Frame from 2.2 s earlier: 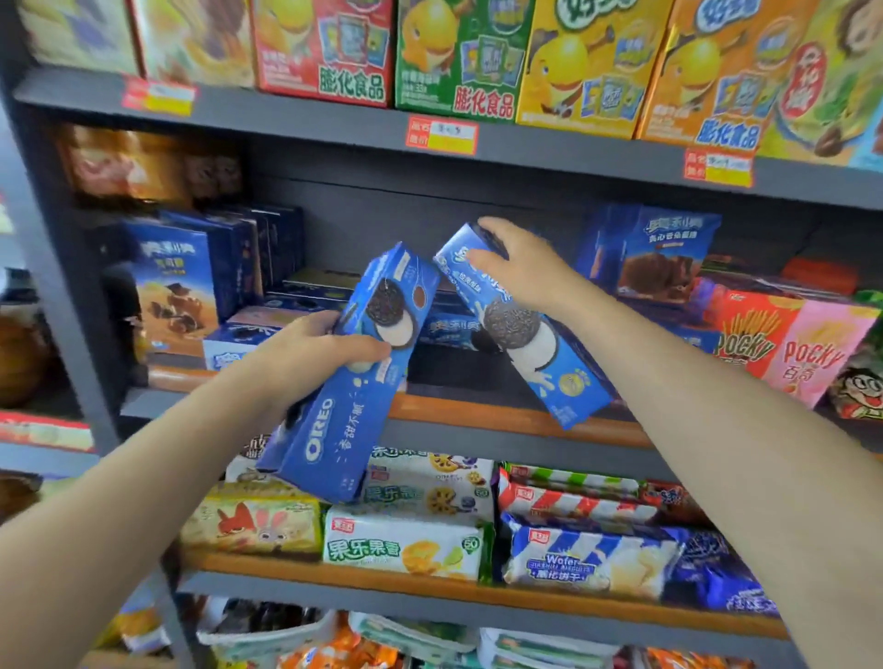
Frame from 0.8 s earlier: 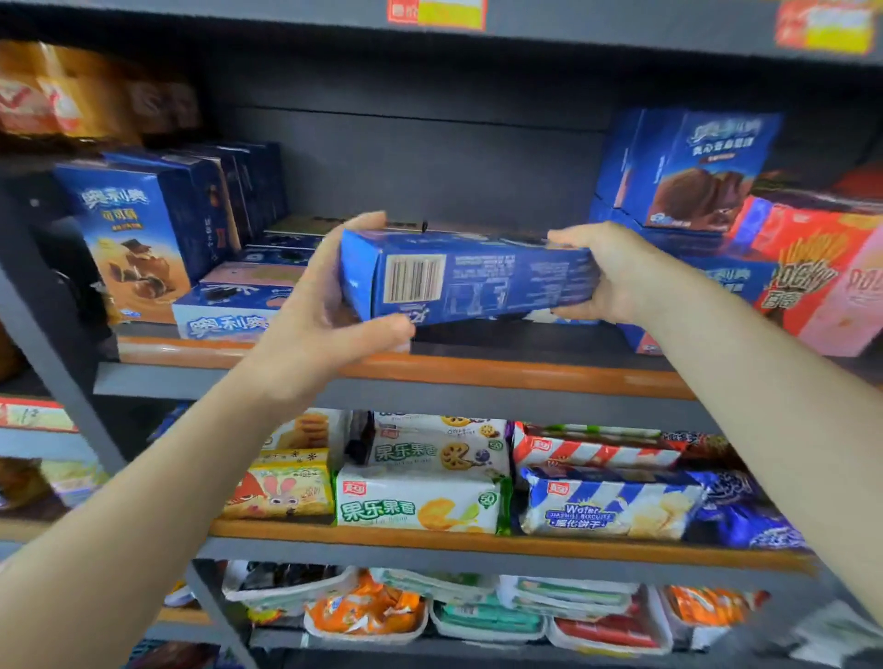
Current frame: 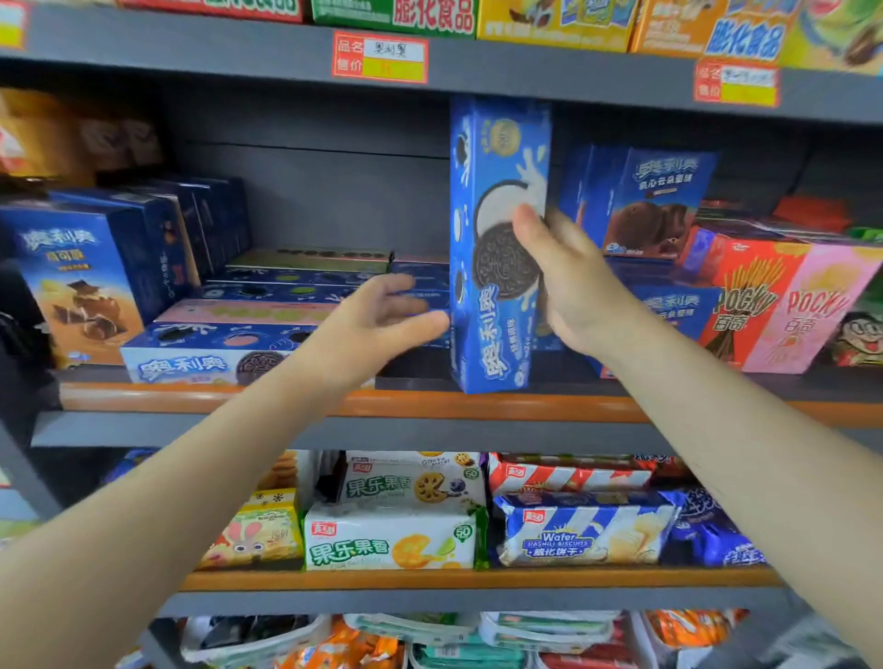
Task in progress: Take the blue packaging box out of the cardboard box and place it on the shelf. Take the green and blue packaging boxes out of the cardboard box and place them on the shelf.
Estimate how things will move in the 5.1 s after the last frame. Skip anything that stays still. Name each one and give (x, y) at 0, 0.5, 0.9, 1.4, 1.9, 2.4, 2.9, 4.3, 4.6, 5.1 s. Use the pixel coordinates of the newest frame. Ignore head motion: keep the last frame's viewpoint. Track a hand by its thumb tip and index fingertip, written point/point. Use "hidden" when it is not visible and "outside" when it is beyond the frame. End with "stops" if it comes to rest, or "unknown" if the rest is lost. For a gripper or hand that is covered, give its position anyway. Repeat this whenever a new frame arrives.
blue Oreo box: (499, 246) (490, 289) (471, 326) (462, 338) (496, 339) stops
left hand: (456, 316)/(418, 277) (439, 296)/(436, 254) (413, 324)/(382, 262) (363, 362)/(354, 304) (388, 355)/(369, 300) (487, 370)/(465, 347) outside/(693, 664) outside outside outside
right hand: (508, 212)/(493, 214) (531, 256)/(616, 146) (488, 336)/(471, 272) (472, 354)/(465, 288) (479, 348)/(509, 279) (511, 340)/(541, 294) outside outside outside outside

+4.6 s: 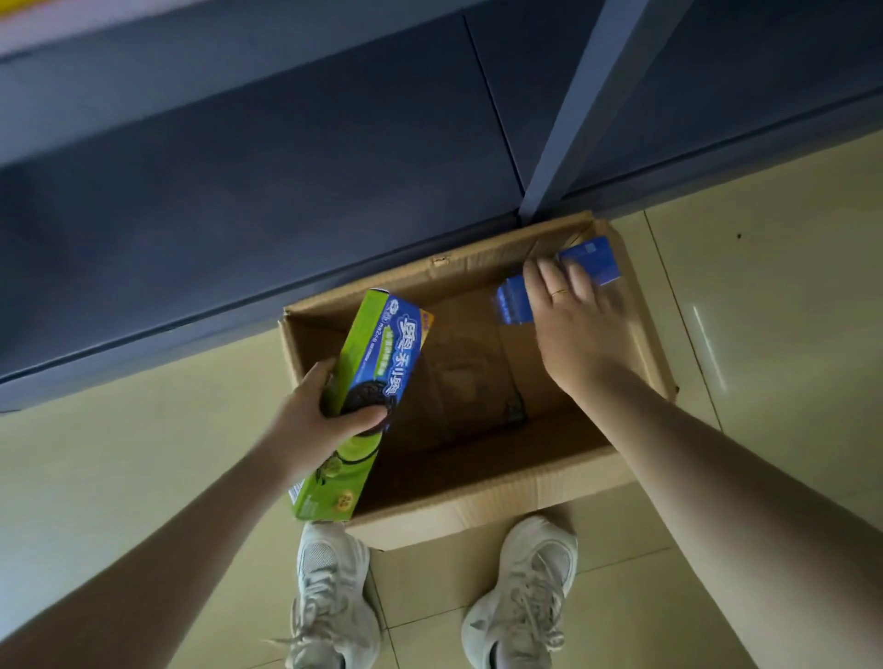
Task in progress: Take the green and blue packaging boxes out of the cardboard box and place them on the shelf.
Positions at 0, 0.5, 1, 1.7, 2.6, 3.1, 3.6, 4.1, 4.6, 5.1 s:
green and blue Oreo box: (362, 404) (302, 449) hidden hidden hidden hidden hidden hidden hidden hidden
blue and red-brown Oreo box: (521, 299) (535, 398) hidden hidden hidden hidden hidden hidden hidden hidden
left hand: (388, 415)/(363, 370) (343, 450)/(318, 382) unknown
right hand: (542, 318)/(535, 259) (604, 318)/(627, 304) unknown

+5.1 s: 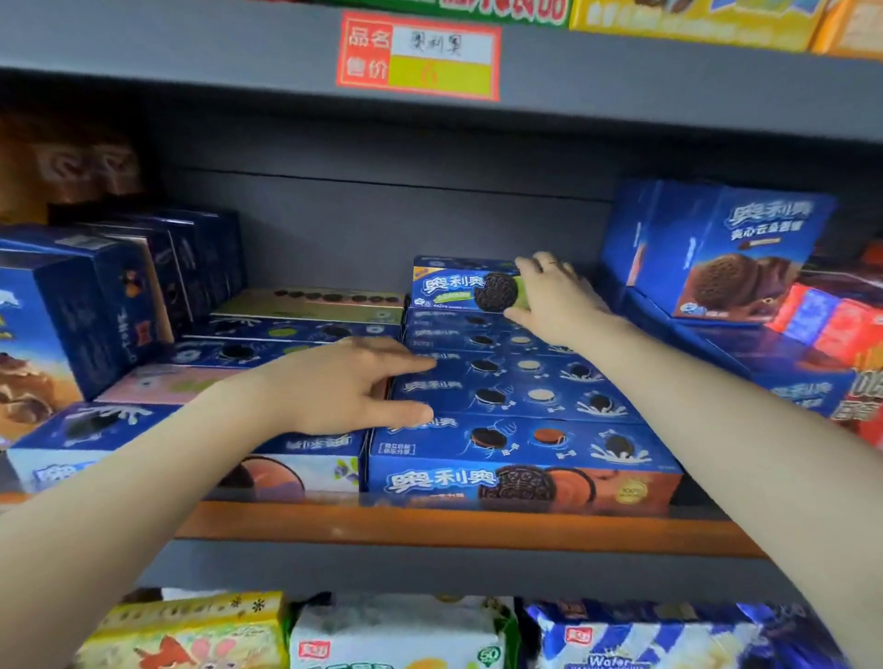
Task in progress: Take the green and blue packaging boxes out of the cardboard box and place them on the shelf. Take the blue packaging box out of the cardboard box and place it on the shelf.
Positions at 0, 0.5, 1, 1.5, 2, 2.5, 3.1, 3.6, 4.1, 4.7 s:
green and blue Oreo box: (486, 287) (514, 300) (514, 300) (514, 300) (514, 300) (514, 300) (514, 300) (514, 300) hidden hidden
blue, white and pink Oreo box: hidden outside outside outside outside outside outside (841, 588) (507, 326) (492, 295)
left hand: (430, 412)/(449, 355) outside/(849, 643) outside outside outside outside outside (693, 662)/(705, 607) (401, 373)/(390, 379) (413, 392)/(422, 359)
right hand: (509, 303)/(519, 261) outside/(861, 582) outside outside outside outside outside outside (514, 328)/(518, 278) (507, 313)/(499, 270)

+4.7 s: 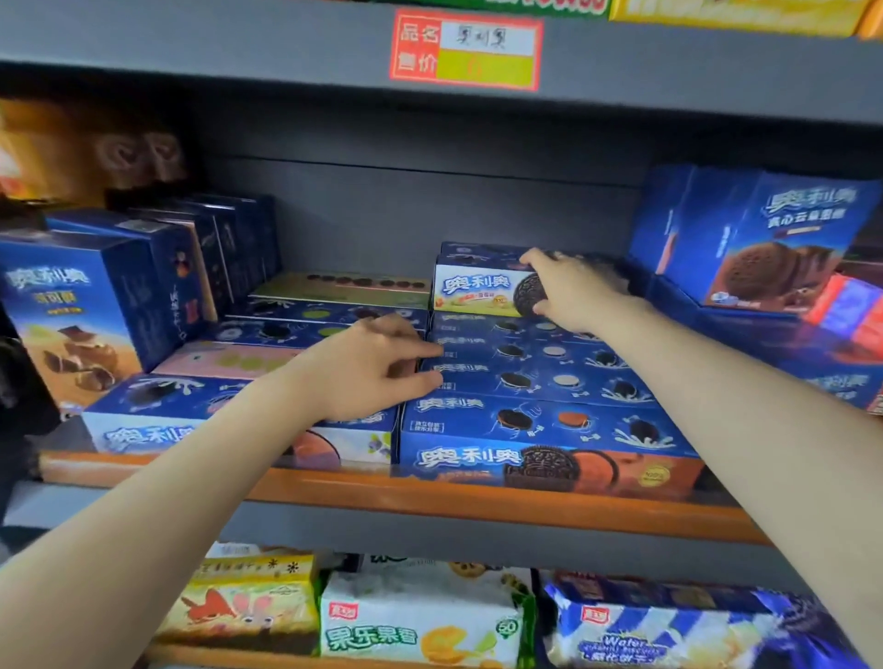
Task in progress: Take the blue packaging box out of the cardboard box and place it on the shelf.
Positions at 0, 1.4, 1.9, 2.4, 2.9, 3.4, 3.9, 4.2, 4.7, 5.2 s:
left hand: (441, 374)/(449, 343) (539, 326)/(555, 256) (558, 423)/(565, 361) (595, 376)/(589, 338) (644, 325)/(675, 314) (650, 314)/(659, 260) (715, 318)/(674, 265) (717, 303)/(664, 270) (729, 287)/(700, 256) outside
right hand: (533, 300)/(525, 257) (606, 388)/(617, 379) (619, 399)/(637, 398) (762, 388)/(754, 357) (774, 390)/(787, 299) (789, 282)/(881, 181) (813, 304)/(860, 220) (783, 450)/(787, 344) (796, 434)/(839, 318) outside

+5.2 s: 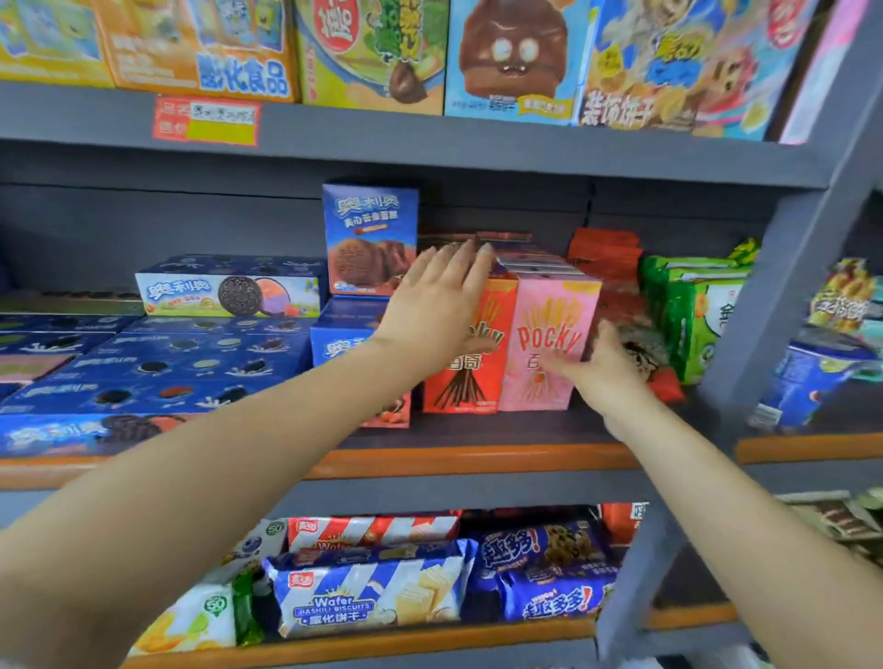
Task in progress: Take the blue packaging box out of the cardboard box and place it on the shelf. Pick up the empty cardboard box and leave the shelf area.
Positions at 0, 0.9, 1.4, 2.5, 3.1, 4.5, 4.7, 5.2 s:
left hand: (493, 343)/(484, 242) (470, 329)/(464, 263) (469, 316)/(463, 253) outside outside unknown
right hand: (535, 357)/(572, 332) (519, 360)/(556, 321) (565, 334)/(615, 266) outside outside outside outside outside

